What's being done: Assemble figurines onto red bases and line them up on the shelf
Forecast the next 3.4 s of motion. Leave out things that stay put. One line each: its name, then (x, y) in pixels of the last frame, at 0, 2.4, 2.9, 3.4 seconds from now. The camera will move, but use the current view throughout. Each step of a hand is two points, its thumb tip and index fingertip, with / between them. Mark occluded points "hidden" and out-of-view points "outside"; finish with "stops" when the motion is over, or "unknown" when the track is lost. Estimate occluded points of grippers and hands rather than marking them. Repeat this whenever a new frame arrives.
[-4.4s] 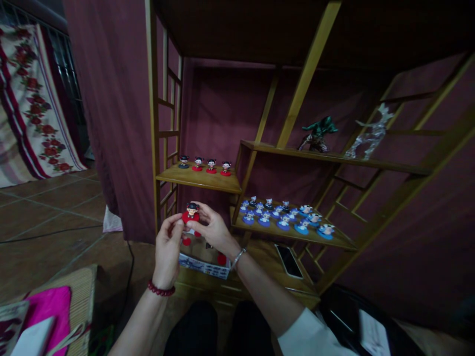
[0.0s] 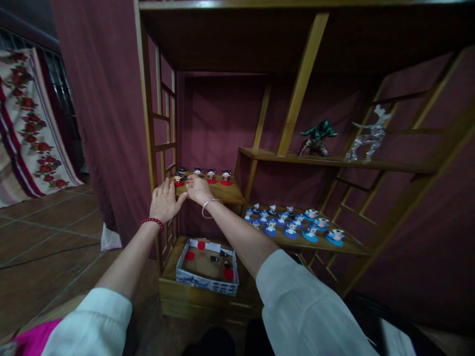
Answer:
right hand: (188, 186)/(186, 180) (210, 256)/(201, 265) (212, 256)/(203, 266) (218, 262)/(212, 272)

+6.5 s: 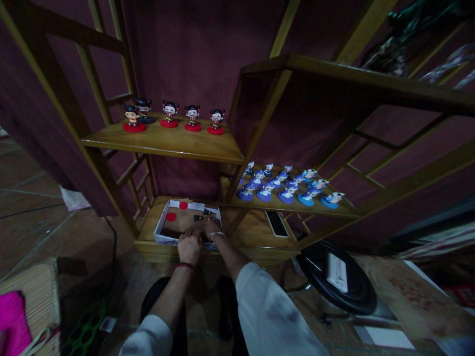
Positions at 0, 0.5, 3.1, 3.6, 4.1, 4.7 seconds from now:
small black-hatted figurine: hidden hidden (205, 246) (212, 261) (216, 265) (216, 266)
left hand: (198, 235)/(199, 236) (195, 235)/(196, 226) (203, 255)/(201, 246) (212, 269)/(207, 251) (217, 277)/(210, 254) (218, 275)/(211, 252)

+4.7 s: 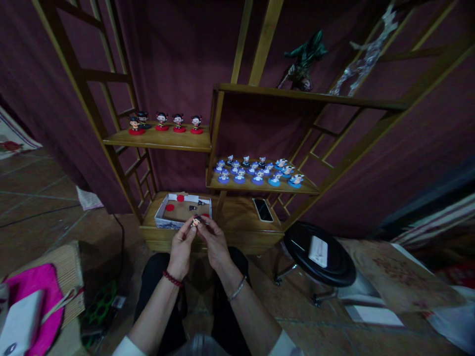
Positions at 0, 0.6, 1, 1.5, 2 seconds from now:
small black-hatted figurine: (196, 222) (197, 226) (197, 233) (201, 235) (206, 231)
left hand: (196, 227)/(194, 216) (198, 230)/(197, 224) (198, 232)/(196, 228) (202, 234)/(201, 231) (203, 225)/(202, 223)
right hand: (200, 225)/(201, 218) (199, 227)/(200, 221) (202, 232)/(199, 225) (206, 236)/(203, 227) (210, 231)/(207, 224)

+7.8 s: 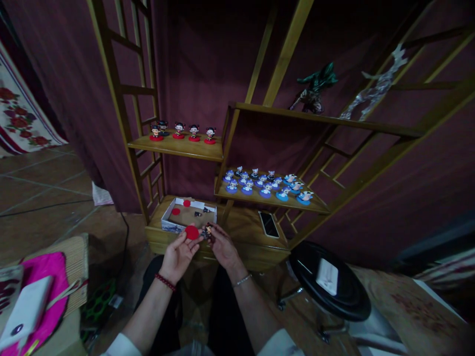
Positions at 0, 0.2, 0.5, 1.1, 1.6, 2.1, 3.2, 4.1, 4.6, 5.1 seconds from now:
small black-hatted figurine: (208, 232) (203, 231) (197, 228) (191, 223) (194, 220) (195, 219) (193, 220) (191, 221) stops
round red base: (192, 232) (187, 233) (181, 233) (177, 231) (183, 230) stops
left hand: (188, 234)/(193, 225) (183, 234)/(189, 226) (175, 234)/(182, 227) (172, 232)/(175, 228) (179, 230)/(180, 227) stops
right hand: (211, 230)/(209, 224) (206, 227)/(204, 222) (198, 225)/(197, 220) (193, 220)/(191, 215) (196, 217)/(195, 211) (197, 216)/(196, 210) (194, 219)/(195, 211) (192, 220)/(194, 211) stops

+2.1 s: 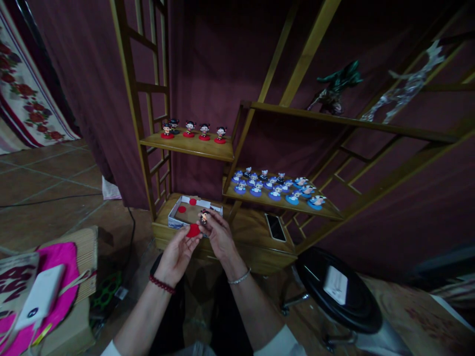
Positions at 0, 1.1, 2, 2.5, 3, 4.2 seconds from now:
right hand: (206, 215)/(205, 210) (204, 219)/(205, 210) (202, 220)/(203, 210) (201, 221)/(201, 211) (200, 222)/(201, 211) (198, 227)/(195, 216)

